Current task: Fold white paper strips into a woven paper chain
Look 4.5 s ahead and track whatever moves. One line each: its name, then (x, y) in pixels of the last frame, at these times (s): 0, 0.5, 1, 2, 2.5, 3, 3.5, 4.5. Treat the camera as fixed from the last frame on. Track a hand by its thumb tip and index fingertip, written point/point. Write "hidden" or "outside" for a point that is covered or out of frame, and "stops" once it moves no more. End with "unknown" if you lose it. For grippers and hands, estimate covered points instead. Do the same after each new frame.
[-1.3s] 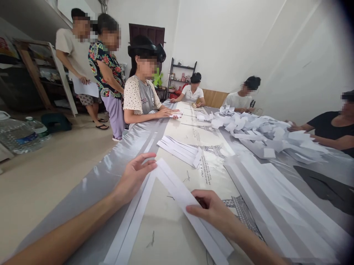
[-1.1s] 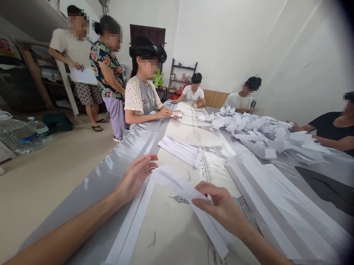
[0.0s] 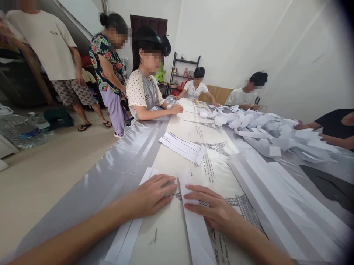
white folded paper strip: (192, 217) (187, 219) (190, 217) (192, 218) (186, 210) (183, 204) (178, 196) (178, 206)
left hand: (171, 196)/(180, 191) (168, 189)/(176, 186) (175, 200)/(178, 189) (173, 199)/(177, 195) (169, 190)/(173, 189) (172, 193)/(178, 183) (172, 193)/(178, 181) (170, 189)/(174, 188)
right hand: (202, 206)/(184, 211) (202, 211)/(180, 211) (191, 205)/(189, 188) (189, 209)/(177, 197) (190, 215)/(178, 196) (190, 217)/(177, 197) (190, 219)/(176, 197) (182, 216)/(173, 196)

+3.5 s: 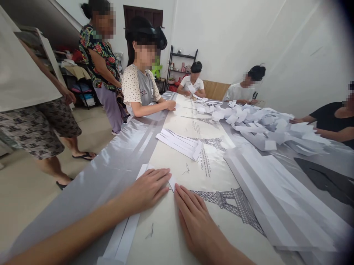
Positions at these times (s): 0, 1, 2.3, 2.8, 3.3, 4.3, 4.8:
white folded paper strip: (175, 191) (174, 201) (175, 199) (176, 199) (177, 200) (178, 181) (178, 175)
left hand: (168, 188)/(174, 177) (166, 185)/(170, 183) (167, 186)/(163, 171) (167, 186)/(162, 170) (166, 184)/(163, 171) (159, 173)/(162, 178) (156, 165)/(157, 165)
right hand: (186, 213)/(172, 192) (178, 210)/(169, 191) (182, 212)/(172, 200) unknown

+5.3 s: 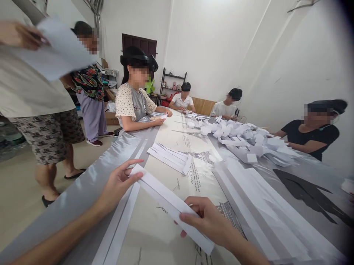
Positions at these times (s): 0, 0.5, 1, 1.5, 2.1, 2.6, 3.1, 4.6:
white folded paper strip: (169, 202) (164, 206) (162, 211) (155, 189) (167, 188) (191, 195) (186, 205) (167, 227)
white paper strip with end tab: (122, 217) (122, 217) (122, 217) (122, 217) (122, 217) (122, 217) hidden (149, 228)
left hand: (143, 172)/(143, 161) (144, 175)/(149, 168) (144, 171)/(149, 174) (132, 162)/(134, 166) (136, 191)/(134, 195) (161, 213)/(156, 217) unknown
right hand: (180, 215)/(182, 222) (174, 218)/(174, 223) (170, 231)/(170, 234) (177, 213)/(180, 224) (206, 178)/(209, 191) (194, 191)/(194, 203) (184, 200)/(193, 214) (165, 205)/(160, 185)

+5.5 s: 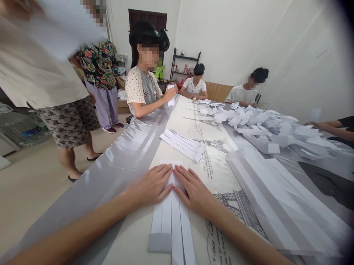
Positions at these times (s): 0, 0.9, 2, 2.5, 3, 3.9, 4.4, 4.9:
white folded paper strip: (179, 210) (178, 201) (180, 207) stops
left hand: (174, 186)/(177, 171) (176, 197)/(174, 170) (176, 194)/(174, 170) stops
right hand: (176, 188)/(172, 168) (184, 227)/(174, 221) outside/(174, 253) (185, 258)/(176, 259) (184, 254)/(175, 260) (179, 250)/(175, 258) stops

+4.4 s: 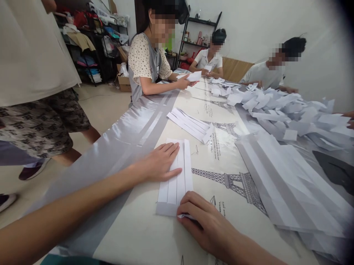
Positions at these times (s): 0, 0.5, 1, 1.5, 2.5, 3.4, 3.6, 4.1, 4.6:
white folded paper strip: (185, 180) (185, 180) (185, 180) (185, 180) (185, 178) (185, 179) (185, 179) (185, 177) (192, 165)
left hand: (182, 170)/(181, 148) (182, 170)/(180, 148) (183, 170)/(181, 148) (182, 170)/(181, 148) (182, 170)/(181, 148) (182, 170)/(181, 148) (181, 170)/(180, 148) (180, 169)/(183, 146) (195, 196)/(203, 191)
right hand: (183, 215)/(179, 221) (184, 214)/(180, 221) (184, 212)/(180, 221) (184, 212)/(179, 215) (185, 215)/(183, 219) (193, 223)/(178, 217) (194, 219)/(179, 210) (192, 215)/(182, 208) (207, 193)/(210, 184)

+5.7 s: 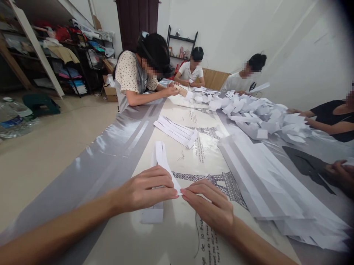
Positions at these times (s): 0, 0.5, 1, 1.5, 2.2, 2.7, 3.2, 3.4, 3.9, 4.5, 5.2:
white folded paper strip: (166, 167) (165, 168) (165, 169) (165, 171) (150, 172) (134, 186) (144, 202) (145, 203) (138, 211) (132, 216) (133, 215)
left hand: (173, 193)/(177, 196) (172, 197)/(171, 200) (178, 202)/(178, 204) (177, 201)/(175, 207) (175, 200)/(182, 189) (175, 182)/(175, 187) (174, 178)/(170, 188) (176, 182)/(173, 191) (178, 189)/(174, 196) (178, 195)/(173, 201) (176, 188)/(172, 198)
right hand: (190, 194)/(182, 195) (189, 199)/(182, 200) (189, 200)/(181, 202) (188, 200)/(182, 202) (191, 201)/(184, 202) (188, 183)/(182, 180) (182, 185)/(184, 202) (183, 185)/(187, 201) (178, 196)/(183, 215) stops

